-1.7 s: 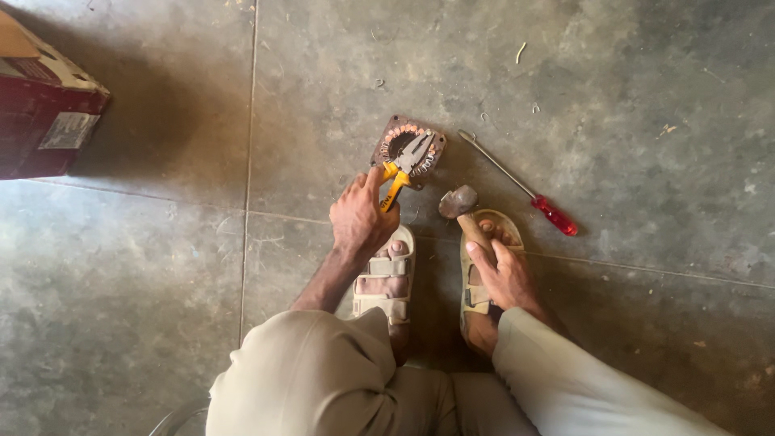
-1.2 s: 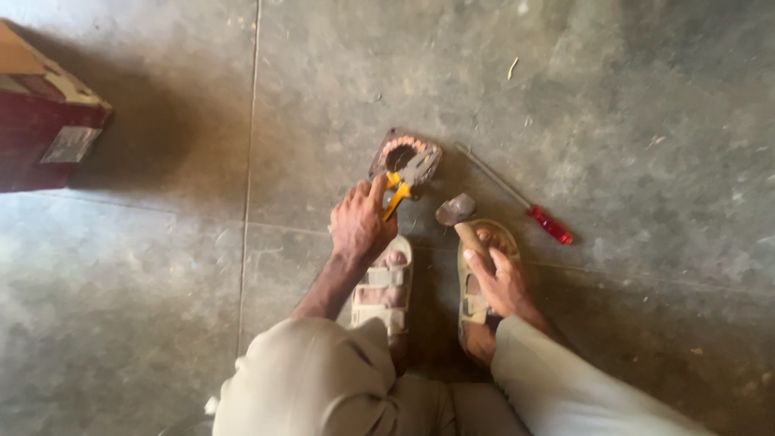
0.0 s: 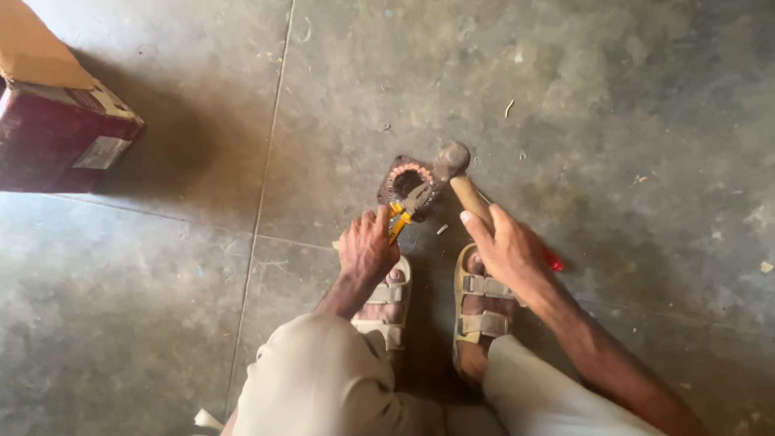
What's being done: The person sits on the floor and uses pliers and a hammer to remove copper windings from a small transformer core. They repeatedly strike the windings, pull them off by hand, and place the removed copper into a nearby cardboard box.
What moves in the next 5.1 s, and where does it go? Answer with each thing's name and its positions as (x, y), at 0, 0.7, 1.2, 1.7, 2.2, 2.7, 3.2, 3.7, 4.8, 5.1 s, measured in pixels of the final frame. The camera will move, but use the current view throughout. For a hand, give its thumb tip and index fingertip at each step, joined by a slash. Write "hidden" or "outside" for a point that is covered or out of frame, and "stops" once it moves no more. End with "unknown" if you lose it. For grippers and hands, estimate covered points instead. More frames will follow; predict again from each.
wooden-handled hammer: (469, 194) (480, 210) (487, 222) (471, 277) (472, 273) (475, 265) (468, 220) (468, 222) (478, 222) (464, 226)
right hand: (464, 211)/(483, 224) (467, 229)/(480, 228) (478, 243)/(492, 246) (467, 299)/(492, 289) (469, 289)/(487, 288) (470, 283)/(489, 273) (466, 240)/(481, 248) (462, 243)/(483, 247) (473, 251)/(491, 249) (464, 251)/(487, 250)

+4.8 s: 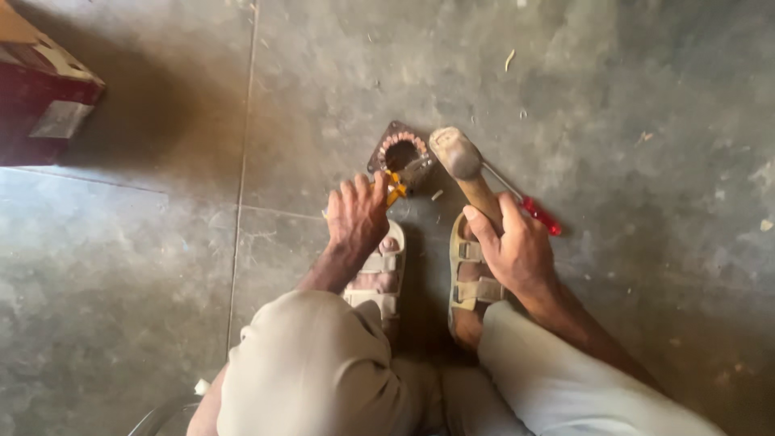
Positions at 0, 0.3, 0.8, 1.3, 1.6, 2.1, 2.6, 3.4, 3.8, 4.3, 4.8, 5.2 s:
yellow-handled pliers: (396, 184) (396, 184) (395, 183) (384, 198) (357, 212) (328, 231) (285, 236) stops
wooden-handled hammer: (475, 187) (460, 191) (476, 191) (521, 238) (529, 248) (528, 245) (549, 234) (544, 229) stops
square metal core with windings: (402, 154) (402, 154) (402, 154) (396, 160) (388, 173) (388, 173) (388, 173) (375, 133) (363, 150) stops
red-handled screwdriver: (512, 191) (512, 191) (512, 191) (512, 191) (512, 191) (511, 181) (530, 176) stops
bundle of copper wire: hidden hidden hidden hidden (389, 174) (389, 174) (389, 174) (389, 174) (389, 174) (396, 190) (432, 39) outside
left hand: (374, 204)/(375, 175) (372, 202)/(375, 177) (375, 200)/(377, 174) (360, 219)/(363, 189) (334, 230)/(339, 206) (319, 261)/(308, 231) (349, 242)/(334, 200) (361, 128)/(351, 136) (361, 172)/(350, 159) (394, 200)/(385, 194) (395, 13)/outside outside
right hand: (469, 217)/(488, 214) (460, 217)/(483, 216) (467, 211)/(481, 210) (514, 255)/(527, 264) (519, 268)/(529, 274) (518, 265)/(519, 279) (541, 257)/(565, 255) (481, 247)/(492, 230) (466, 241)/(470, 229) (451, 232)/(455, 224) (467, 59)/(457, 4) outside

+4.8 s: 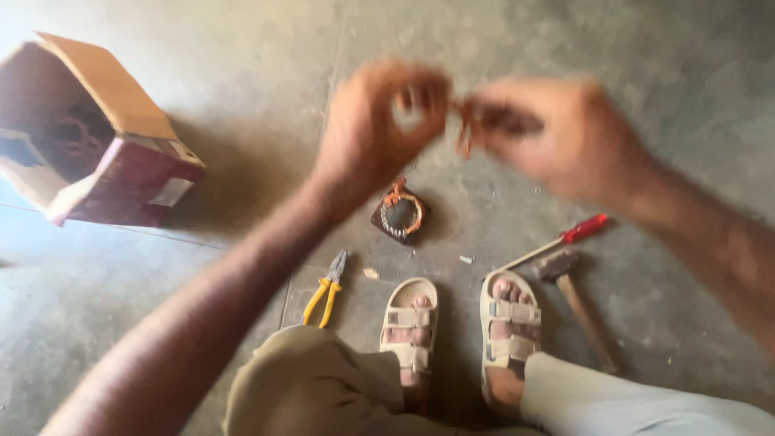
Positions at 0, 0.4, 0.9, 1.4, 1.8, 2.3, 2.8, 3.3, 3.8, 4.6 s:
bundle of copper wire: (465, 121) (391, 27) (447, 27) (433, 30) (441, 30) (453, 37) (474, 34) (475, 48) (460, 29) (473, 66)
left hand: (433, 112)/(438, 91) outside/(424, 12) (451, 30)/outside (437, 38)/(439, 7) (444, 37)/(445, 10) (457, 47)/(448, 8) (462, 48)/(463, 8) (459, 40)/(469, 25) (447, 18)/(454, 12) (417, 21)/(420, 6)
right hand: (487, 140)/(478, 105) (421, 27)/(411, 20) (474, 35)/(479, 32) (491, 57)/(492, 18) (473, 73)/(475, 54) (477, 64)/(479, 63) (477, 50)/(472, 25) (483, 43)/(481, 24) (477, 56)/(474, 18) (477, 45)/(482, 29)

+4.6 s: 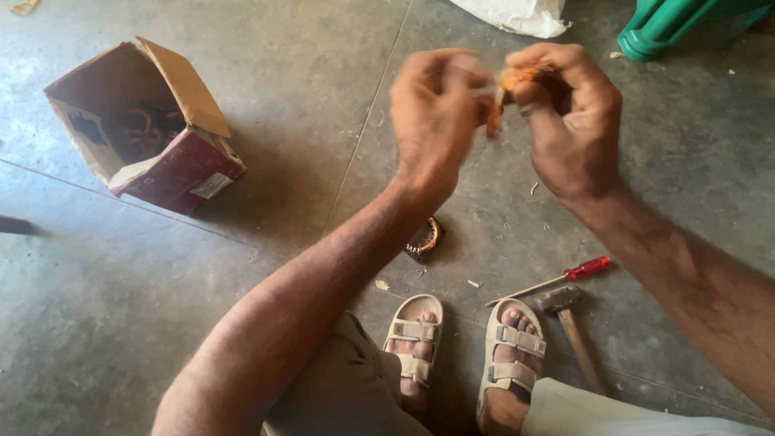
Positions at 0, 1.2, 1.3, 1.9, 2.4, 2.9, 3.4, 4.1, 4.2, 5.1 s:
bundle of copper wire: (509, 90) hidden hidden (507, 95) (523, 68) (523, 62) (519, 88) (492, 159) (513, 126) (510, 133)
left hand: (459, 60)/(463, 50) (518, 76)/(517, 82) (513, 75)/(510, 84) (454, 79)/(461, 62) (507, 98)/(502, 42) (495, 69)/(493, 74) (486, 80)/(477, 83) (443, 109)/(457, 91) (449, 130)/(466, 97) (488, 119)/(487, 120)
right hand: (508, 83)/(513, 71) (496, 91)/(497, 82) (494, 95)/(494, 84) (519, 96)/(508, 57) (553, 64)/(531, 60) (531, 74)/(527, 64) (518, 83)/(505, 72) (481, 164)/(480, 164) (500, 132)/(495, 123) (493, 133)/(510, 140)

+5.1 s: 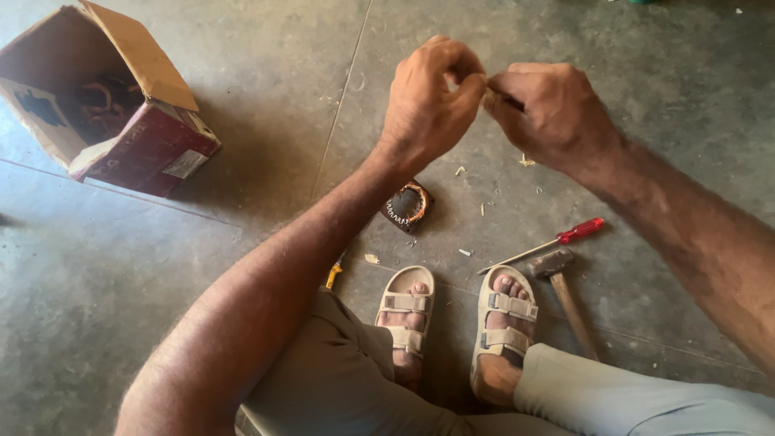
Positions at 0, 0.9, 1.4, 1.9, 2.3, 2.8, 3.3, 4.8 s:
bundle of copper wire: (499, 92) (512, 32) (561, 90) (596, 82) (600, 88) (593, 99) (584, 93) (616, 84)
left hand: (476, 77)/(475, 79) (476, 67)/(476, 66) (539, 99)/(555, 83) (559, 99)/(582, 70) (560, 112)/(584, 69) (563, 118)/(574, 87) (563, 114)/(566, 94) (587, 116)/(585, 94)
right hand: (481, 93)/(500, 100) (507, 68)/(509, 43) (540, 154)/(540, 96) (590, 146)/(589, 98) (589, 155)/(592, 109) (581, 164)/(589, 113) (575, 163)/(575, 112) (604, 127)/(628, 86)

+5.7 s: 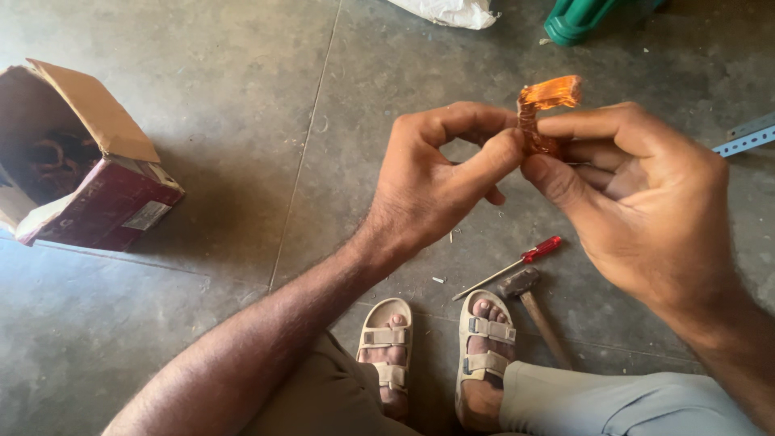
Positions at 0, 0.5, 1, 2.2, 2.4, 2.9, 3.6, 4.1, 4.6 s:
bundle of copper wire: (535, 115) (539, 109) (523, 111) (526, 95) (531, 97) (533, 117) (516, 133) (539, 109) (544, 129)
left hand: (517, 138)/(522, 126) (509, 137)/(519, 128) (505, 137)/(507, 138) (514, 129)/(512, 110) (515, 133)/(516, 114) (507, 132)/(510, 109) (503, 138)/(496, 126) (492, 127)/(500, 120) (529, 157)/(534, 138)
right hand: (538, 168)/(545, 131) (542, 158)/(537, 123) (529, 166)/(516, 137) (535, 157)/(533, 118) (536, 157)/(544, 116) (528, 165)/(546, 122) (510, 185)/(520, 142) (534, 165)/(550, 118) (529, 163)/(558, 122)

